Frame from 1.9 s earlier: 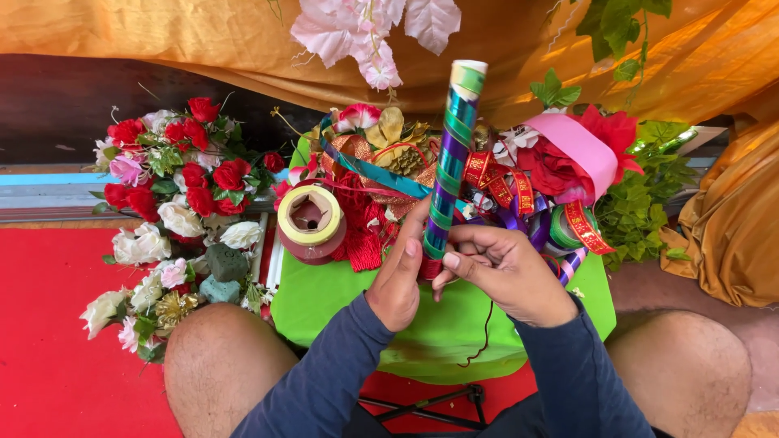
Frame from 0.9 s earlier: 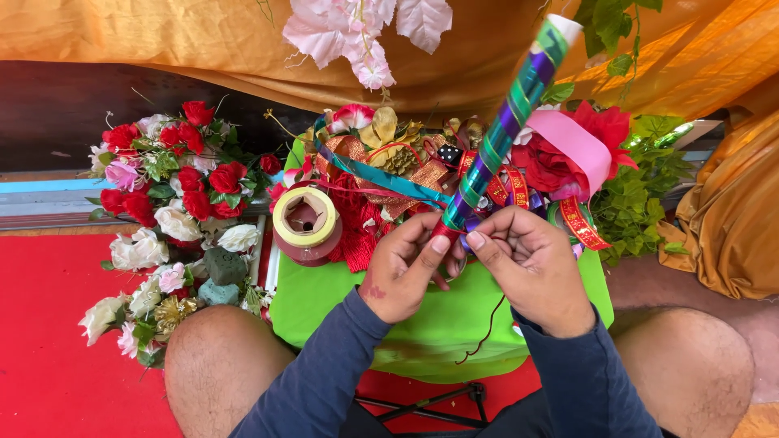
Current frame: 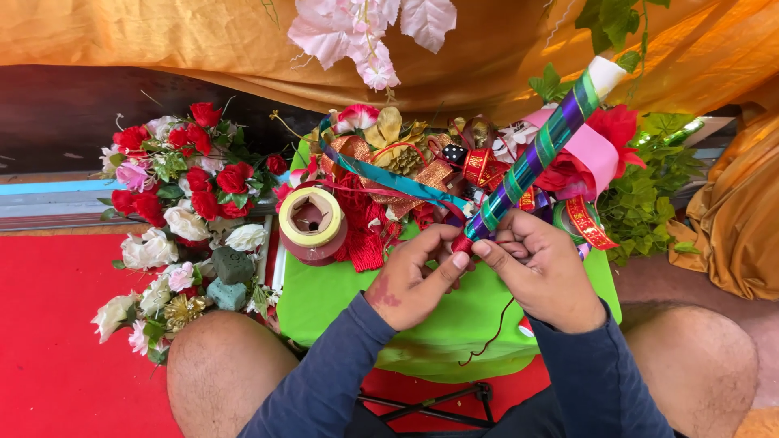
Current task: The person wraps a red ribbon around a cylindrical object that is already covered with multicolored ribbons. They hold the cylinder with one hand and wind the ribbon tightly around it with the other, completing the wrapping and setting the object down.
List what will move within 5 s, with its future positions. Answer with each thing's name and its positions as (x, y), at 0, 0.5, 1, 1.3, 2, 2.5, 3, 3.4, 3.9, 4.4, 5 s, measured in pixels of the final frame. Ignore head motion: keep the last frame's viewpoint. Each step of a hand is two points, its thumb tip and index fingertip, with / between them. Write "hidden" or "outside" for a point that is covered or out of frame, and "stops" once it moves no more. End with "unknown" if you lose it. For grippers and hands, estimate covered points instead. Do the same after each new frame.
tube wrapped in green and purple ribbon: (536, 158) (520, 158) (534, 155) (528, 157) (485, 147) (507, 148) (526, 147) (502, 163) (495, 159) (509, 162) (495, 164)
thin red ribbon: (503, 316) (502, 318) (505, 315) (506, 315) (506, 312) (513, 317) (522, 317) (507, 313) (499, 311) (514, 312) (509, 320)
left hand: (460, 259)/(464, 244) (462, 258)/(457, 241) (466, 253)/(462, 238) (467, 257)/(461, 238) (444, 250)/(455, 239) (463, 260)/(485, 255) (477, 259)/(493, 249) (448, 247)/(481, 248) (444, 243)/(468, 267) (463, 253)/(488, 254) (453, 256)/(469, 259)
right hand: (481, 241)/(485, 247) (475, 240)/(485, 248) (481, 239)/(488, 245) (477, 243)/(486, 247) (470, 237)/(466, 231) (486, 248)/(465, 233) (484, 246)/(480, 235) (469, 249)/(464, 244) (470, 250)/(464, 247) (474, 253)/(470, 255) (470, 254)/(469, 257)

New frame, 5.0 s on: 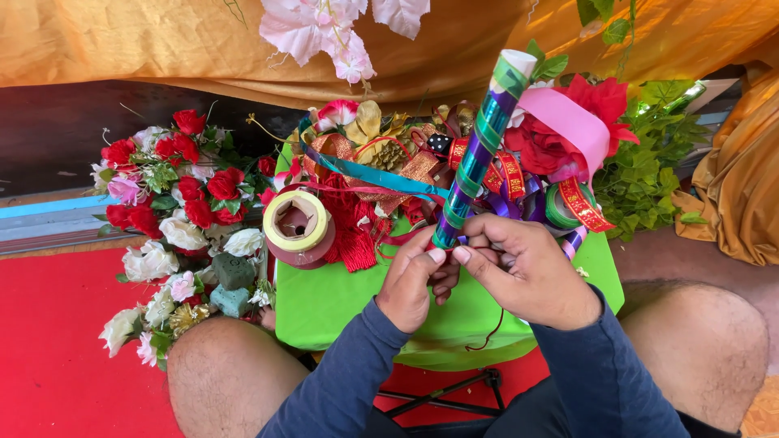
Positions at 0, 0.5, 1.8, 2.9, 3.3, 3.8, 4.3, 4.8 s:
tube wrapped in green and purple ribbon: (478, 155) (468, 160) (467, 150) (492, 148) (482, 151) (458, 153) (479, 167) (494, 161)
left hand: (443, 253)/(460, 253) (436, 255)/(450, 271) (443, 246)/(466, 237) (452, 245)/(475, 248) (442, 243)/(465, 241) (424, 242)/(446, 260) (434, 248)/(460, 269) (444, 246)/(470, 249)
right hand: (458, 250)/(457, 253) (457, 251)/(444, 248) (455, 242)/(451, 240) (471, 243)/(469, 244) (459, 246)/(461, 244) (453, 247)/(445, 231) (456, 254)/(446, 247) (467, 244)/(467, 248)

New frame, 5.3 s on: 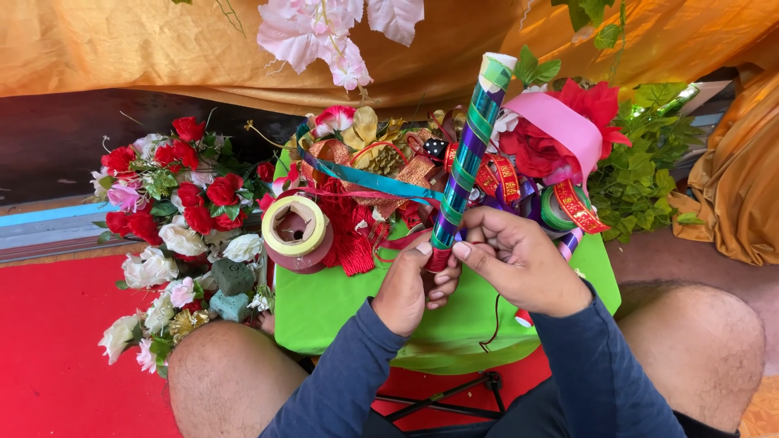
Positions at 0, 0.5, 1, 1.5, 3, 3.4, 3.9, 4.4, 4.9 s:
tube wrapped in green and purple ribbon: (467, 161) (491, 151) (483, 149) (497, 154) (493, 145) (480, 141) (487, 153) (476, 148) (481, 158)
thin red ribbon: (497, 309) (503, 306) (497, 302) (512, 308) (510, 308) (513, 301) (506, 297) (513, 311) (511, 307)
left hand: (432, 245)/(454, 262) (444, 241)/(469, 241) (429, 241)/(464, 262) (461, 254)/(468, 249) (456, 245)/(447, 227) (446, 243)/(458, 234) (442, 247)/(470, 246) (447, 244)/(472, 244) (438, 252)/(470, 262)
right hand: (457, 244)/(448, 233) (463, 237)/(465, 236) (461, 244)/(449, 226) (470, 243)/(479, 248) (460, 229)/(462, 229) (467, 233)/(460, 219) (465, 244)/(450, 236) (447, 243)/(445, 238) (458, 247)/(445, 241)

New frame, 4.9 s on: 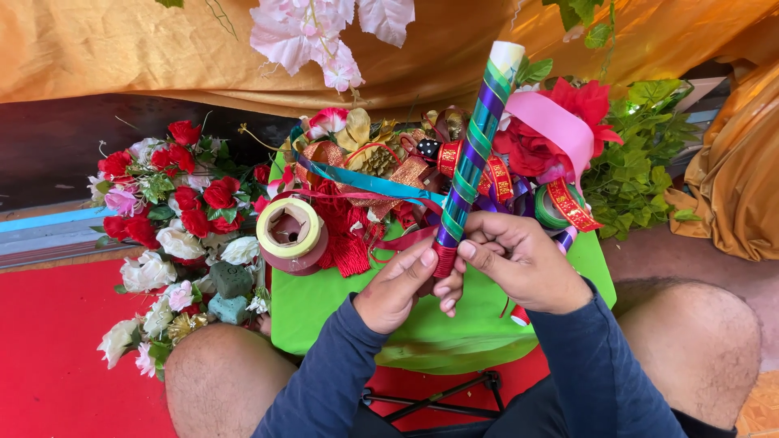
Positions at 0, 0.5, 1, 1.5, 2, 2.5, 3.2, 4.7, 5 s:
tube wrapped in green and purple ribbon: (473, 158) (465, 151) (465, 153) (456, 150) (469, 147) (479, 154) (457, 142) (484, 162) (461, 160)
thin red ribbon: (505, 307) (503, 293) (505, 306) (474, 233) (506, 292) (501, 289) (479, 234) (493, 241) (485, 240)
left hand: (432, 252)/(464, 263) (457, 252)/(458, 238) (446, 257)/(470, 251) (457, 260)/(448, 233) (454, 257)/(452, 236) (449, 265)/(461, 248) (448, 252)/(448, 227) (449, 258)/(456, 234) (447, 259)/(453, 239)
right hand: (451, 247)/(439, 241) (459, 238)/(464, 234) (456, 250)/(441, 235) (466, 244)/(464, 231) (470, 244)/(467, 241) (471, 247)/(466, 238) (456, 235)/(455, 219) (471, 247)/(475, 243) (463, 246)/(464, 236)

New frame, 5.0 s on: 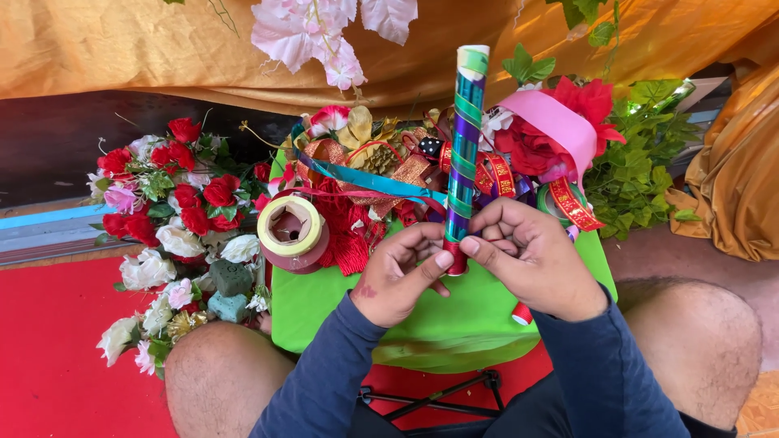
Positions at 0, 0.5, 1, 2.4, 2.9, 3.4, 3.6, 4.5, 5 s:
tube wrapped in green and purple ribbon: (464, 159) (464, 163) (459, 156) (474, 152) (479, 163) (470, 177) (463, 175) (448, 148) (424, 160)
thin red ribbon: (487, 240) (464, 256) (454, 251) (455, 255) (450, 268) (448, 286) (458, 269) (449, 244) (447, 249)
left hand: (449, 258)/(455, 238) (452, 256)/(468, 240) (446, 249)/(466, 235) (450, 260)/(470, 250) (437, 270)/(471, 270) (434, 283)/(476, 289) (441, 270)/(468, 262) (446, 250)/(448, 227) (437, 244)/(451, 224)
right hand: (465, 245)/(467, 235) (467, 245)/(464, 235) (471, 237)/(467, 203) (477, 240)/(475, 243) (475, 245)/(474, 248) (465, 262)/(472, 264) (477, 246)/(483, 248) (471, 227)/(477, 231) (451, 234)/(461, 235)

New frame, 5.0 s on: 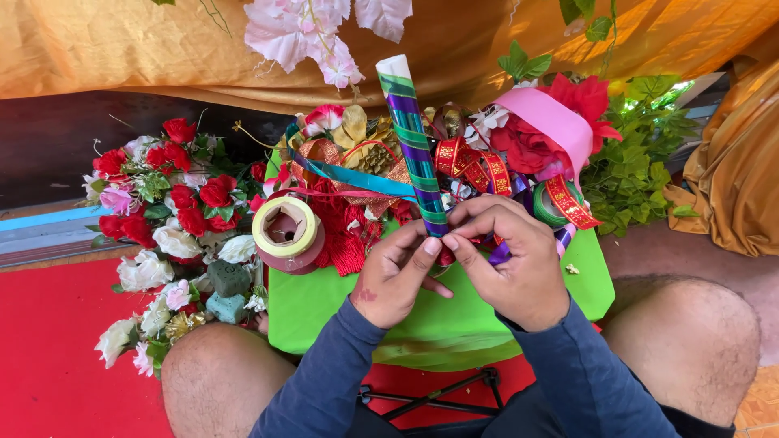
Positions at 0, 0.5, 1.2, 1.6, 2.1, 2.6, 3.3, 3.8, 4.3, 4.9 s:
tube wrapped in green and purple ribbon: (419, 159) (432, 158) (456, 177) (462, 184) (472, 182) (470, 177) (456, 171) stops
right hand: (446, 234)/(457, 235) (452, 237)/(452, 231) (449, 241)/(453, 241) (453, 245)/(453, 246) (454, 251)/(458, 248) (453, 253)/(455, 252) (448, 234)/(445, 233) (450, 232)/(450, 233) stops

